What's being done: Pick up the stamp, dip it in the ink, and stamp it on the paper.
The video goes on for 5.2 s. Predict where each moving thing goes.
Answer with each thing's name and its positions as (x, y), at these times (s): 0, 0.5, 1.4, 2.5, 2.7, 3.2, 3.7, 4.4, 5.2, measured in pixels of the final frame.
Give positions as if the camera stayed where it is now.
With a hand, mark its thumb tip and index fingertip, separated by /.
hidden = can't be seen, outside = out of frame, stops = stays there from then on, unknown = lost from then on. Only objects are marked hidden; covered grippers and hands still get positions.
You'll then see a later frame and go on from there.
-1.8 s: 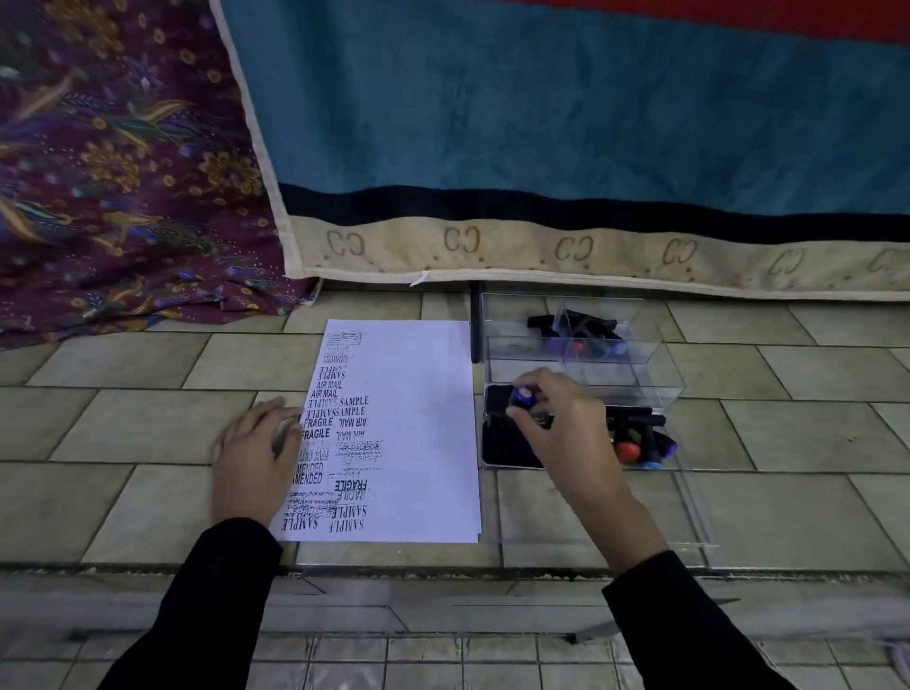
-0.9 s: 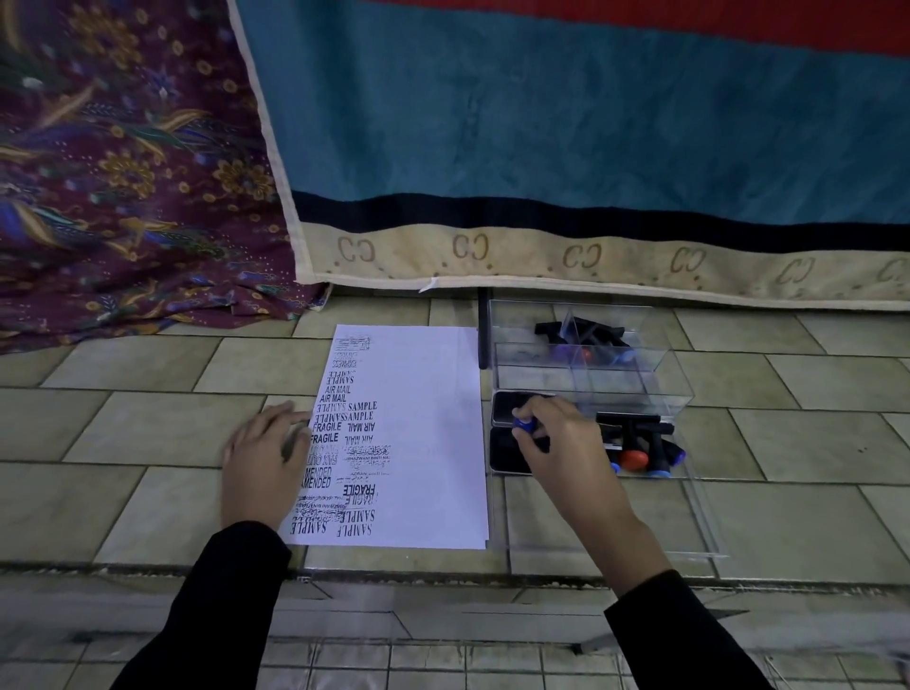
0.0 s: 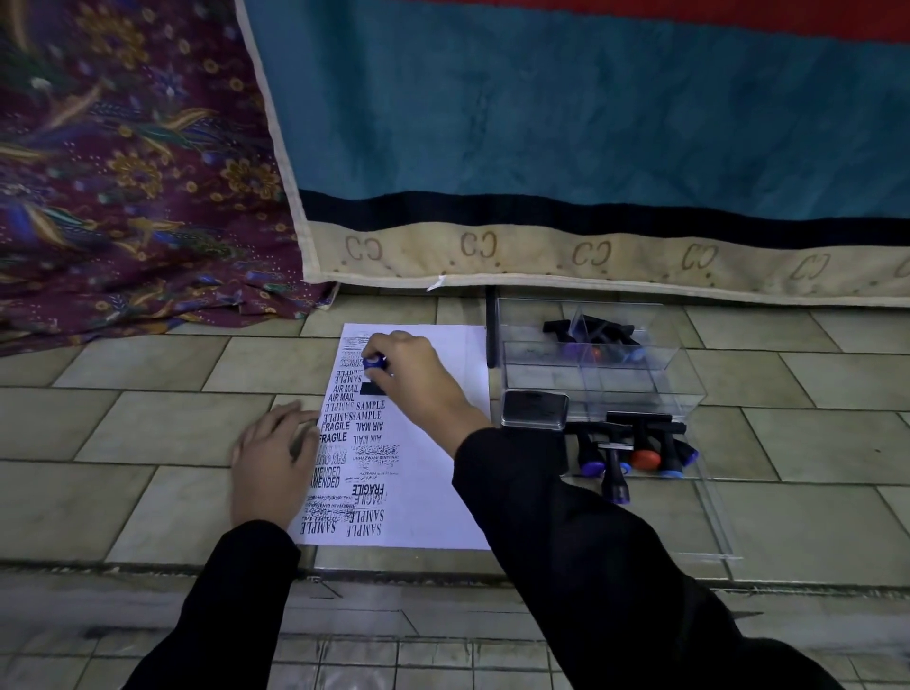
black stamp with dark purple labelled cap: (375, 374) (367, 380) (412, 364) (542, 439) (540, 442) (400, 368) (368, 372) (366, 377) (639, 399)
right hand: (375, 367)/(369, 358) (367, 371)/(362, 365) (414, 361)/(413, 350) (536, 442)/(536, 431) (532, 447)/(535, 437) (400, 361)/(394, 346) (369, 363)/(364, 352) (374, 374)/(373, 377) (640, 418)/(643, 392)

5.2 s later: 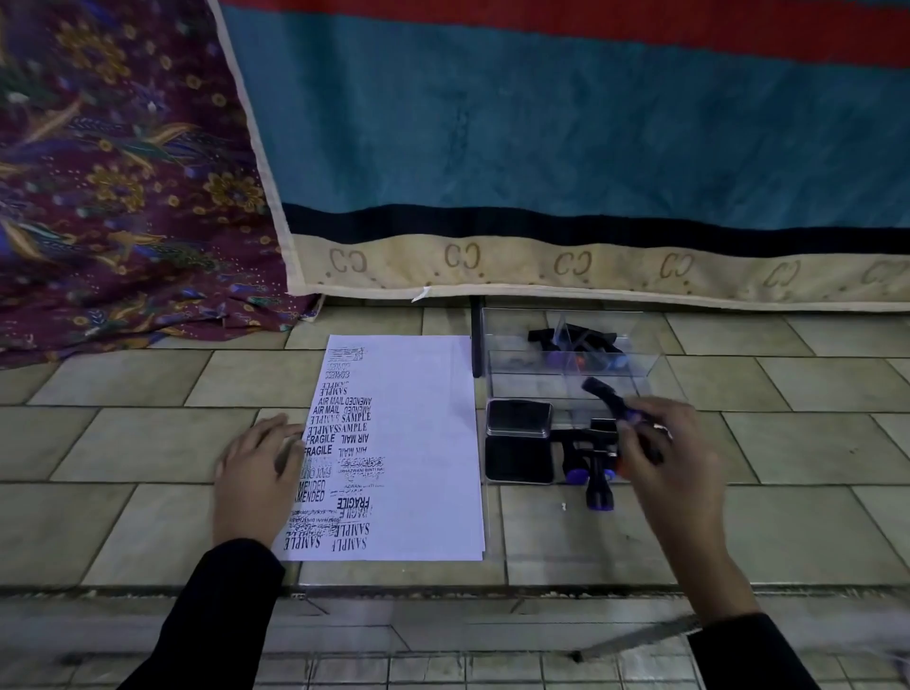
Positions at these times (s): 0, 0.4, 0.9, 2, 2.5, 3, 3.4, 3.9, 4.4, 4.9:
black stamp with dark purple labelled cap: (620, 407) (634, 468) (623, 474) hidden hidden hidden hidden (621, 473) stops
black stamp with bright purple cap: (550, 346) (550, 346) (550, 346) (537, 337) (533, 337) (532, 429) (526, 429) (436, 383) (361, 370) (360, 375)
right hand: (622, 425)/(624, 399) (626, 495)/(638, 484) (618, 492)/(628, 482) (541, 337)/(557, 323) (526, 331)/(534, 313) (516, 446)/(513, 417) (514, 437)/(504, 409) (437, 382)/(438, 365) (358, 366)/(357, 350) (357, 370)/(358, 361)

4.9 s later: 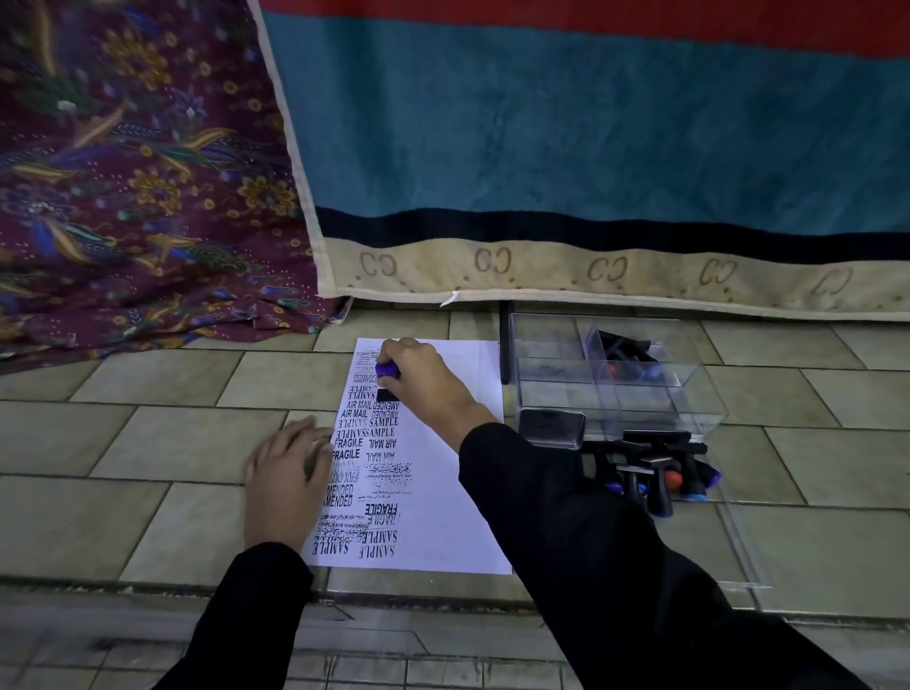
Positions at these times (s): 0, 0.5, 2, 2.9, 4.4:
black stamp with bright purple cap: (388, 380) (444, 341) (555, 448) (416, 366) (387, 375)
right hand: (386, 375)/(387, 365) (439, 340)/(444, 321) (543, 457)/(541, 428) (414, 363)/(409, 343) (391, 371)/(384, 359)

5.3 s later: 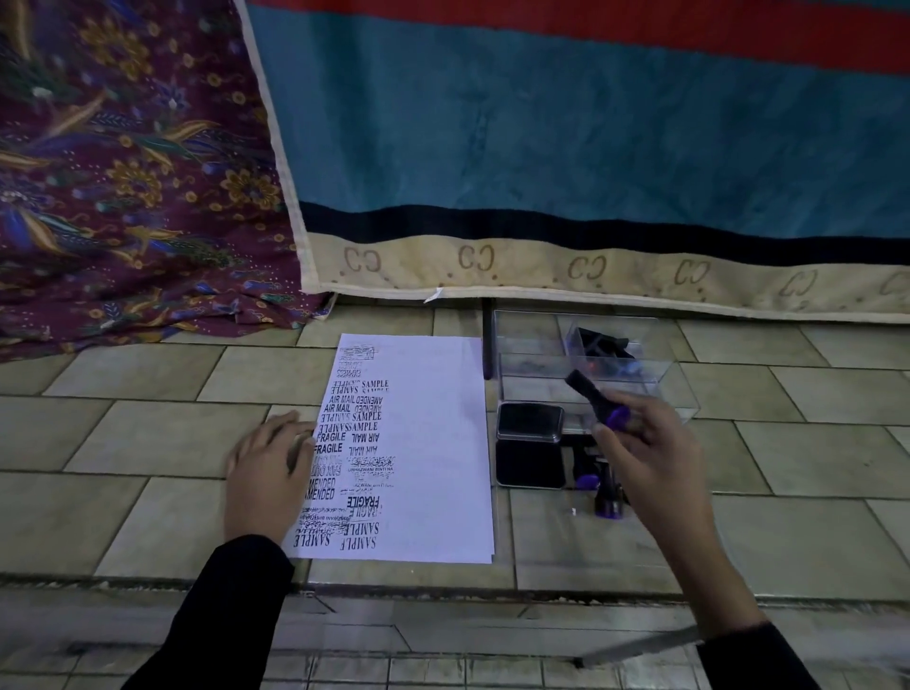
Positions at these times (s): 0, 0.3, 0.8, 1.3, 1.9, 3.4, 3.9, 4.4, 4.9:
black stamp with bright purple cap: (600, 401) (599, 503) (581, 519) stops
black stamp with blue cap: (619, 354) (619, 354) (619, 354) (619, 354) (616, 353) (541, 407) (536, 437) (537, 427) (399, 354)
right hand: (593, 428)/(598, 392) (595, 528)/(583, 495) (577, 570)/(569, 536) (599, 416)/(599, 401) (607, 356)/(621, 351) (541, 408)/(533, 387) (531, 441)/(522, 422) (531, 428)/(523, 407) (402, 346)/(395, 343)

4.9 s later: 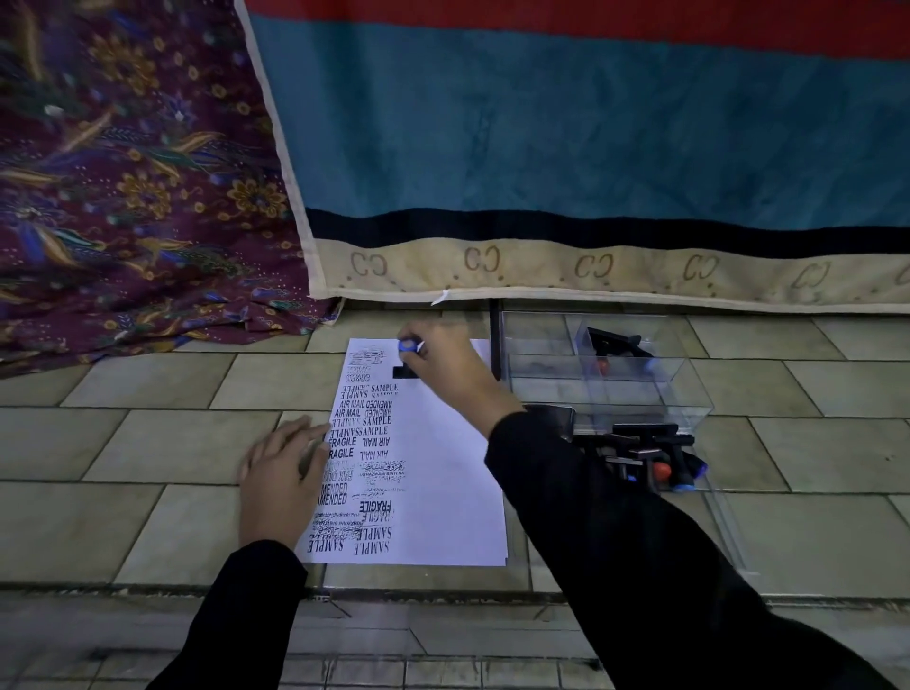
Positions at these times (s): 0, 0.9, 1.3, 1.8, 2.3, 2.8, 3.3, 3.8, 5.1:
black stamp with blue cap: (407, 357) (387, 361) (456, 330) (545, 429) (550, 435) (550, 444) (419, 353) (388, 359) (466, 337)
right hand: (410, 349)/(403, 346) (392, 352)/(386, 345) (461, 321)/(458, 308) (539, 432)/(537, 415) (544, 441)/(542, 427) (544, 447)/(544, 438) (425, 346)/(419, 337) (393, 351)/(386, 348) (465, 343)/(470, 329)

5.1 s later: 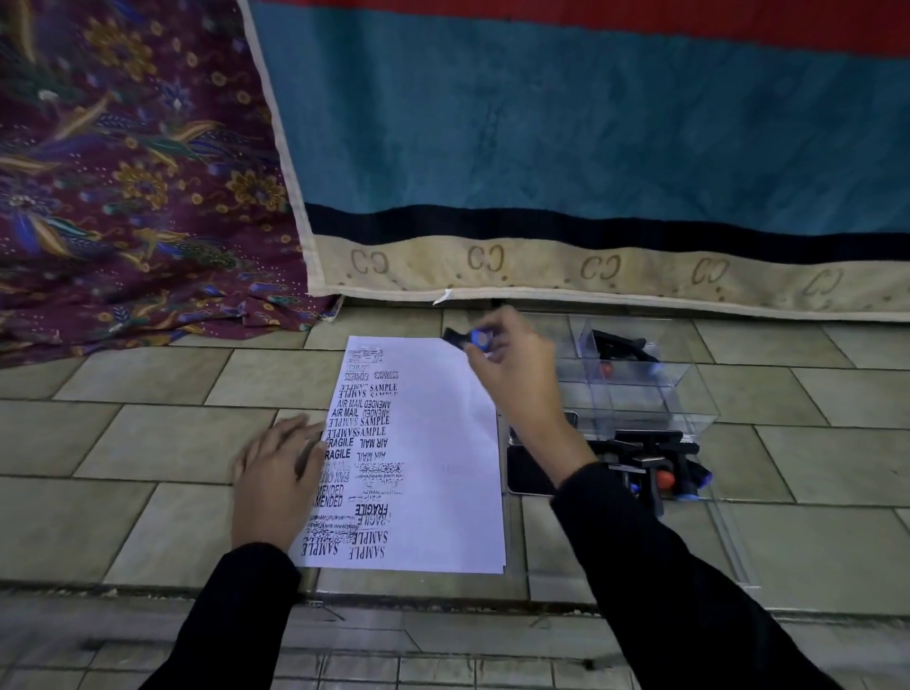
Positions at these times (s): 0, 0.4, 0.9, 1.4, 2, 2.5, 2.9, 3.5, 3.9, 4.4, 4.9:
black stamp with blue cap: (469, 339) (619, 446) (622, 520) (619, 521) (619, 527) (619, 527) (619, 527) (619, 527) hidden hidden hidden
black stamp with blue cap: (633, 351) (633, 351) (633, 351) (633, 351) (633, 351) (637, 350) (638, 343) (570, 374) (546, 443) (543, 449) (466, 366)
right hand: (468, 345)/(473, 331) (623, 477)/(620, 446) (630, 547)/(610, 529) (629, 573)/(617, 540) (632, 354)/(630, 339) (652, 348)/(660, 342) (648, 346)/(660, 336) (577, 370)/(568, 347) (543, 453)/(527, 428) (537, 453)/(527, 434) (468, 359)/(465, 350)

